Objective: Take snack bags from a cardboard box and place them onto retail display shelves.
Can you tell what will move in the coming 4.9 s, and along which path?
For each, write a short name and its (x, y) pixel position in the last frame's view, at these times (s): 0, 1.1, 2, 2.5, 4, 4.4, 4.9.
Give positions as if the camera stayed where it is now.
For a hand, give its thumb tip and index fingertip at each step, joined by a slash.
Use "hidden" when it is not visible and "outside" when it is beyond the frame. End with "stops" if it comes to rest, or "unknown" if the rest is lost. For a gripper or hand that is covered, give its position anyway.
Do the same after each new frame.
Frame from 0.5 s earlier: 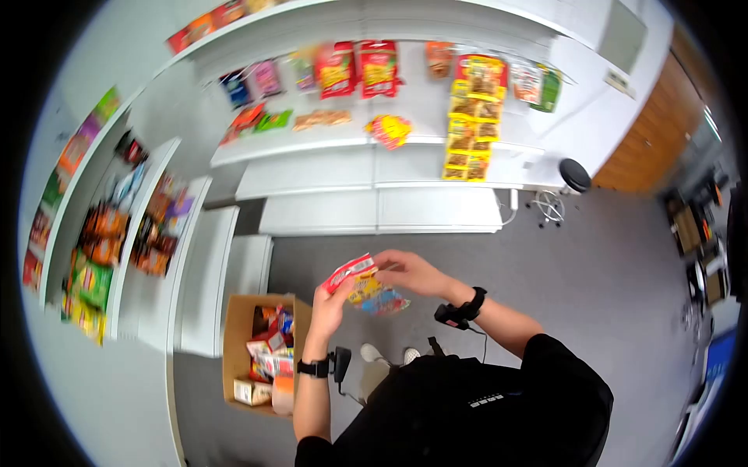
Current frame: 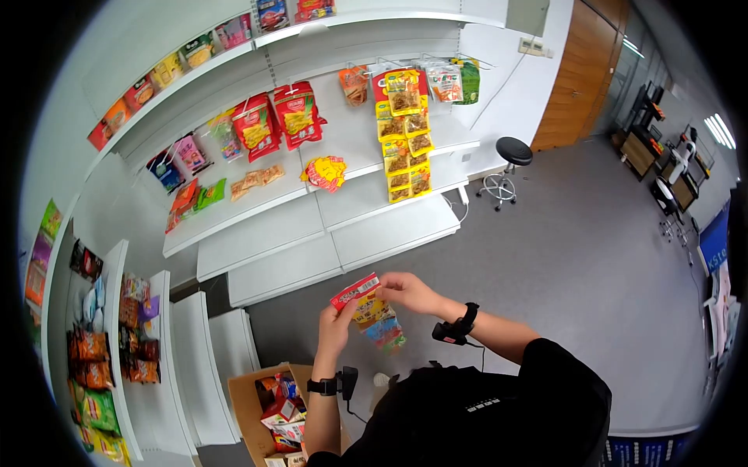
multicolored snack strip with red header: (374, 314) (455, 222) (436, 142) (413, 110) (409, 110) (408, 111) (406, 117)
left hand: (354, 302)/(358, 299) (446, 199)/(448, 198) (433, 137)/(432, 137) (417, 108)/(415, 108) (400, 80)/(397, 80) (396, 75)/(397, 77) (396, 85)/(393, 88)
right hand: (378, 293)/(375, 295) (470, 188)/(464, 188) (444, 105)/(441, 107) (421, 72)/(418, 74) (411, 76)/(411, 80) (410, 76)/(409, 79) (412, 85)/(412, 89)

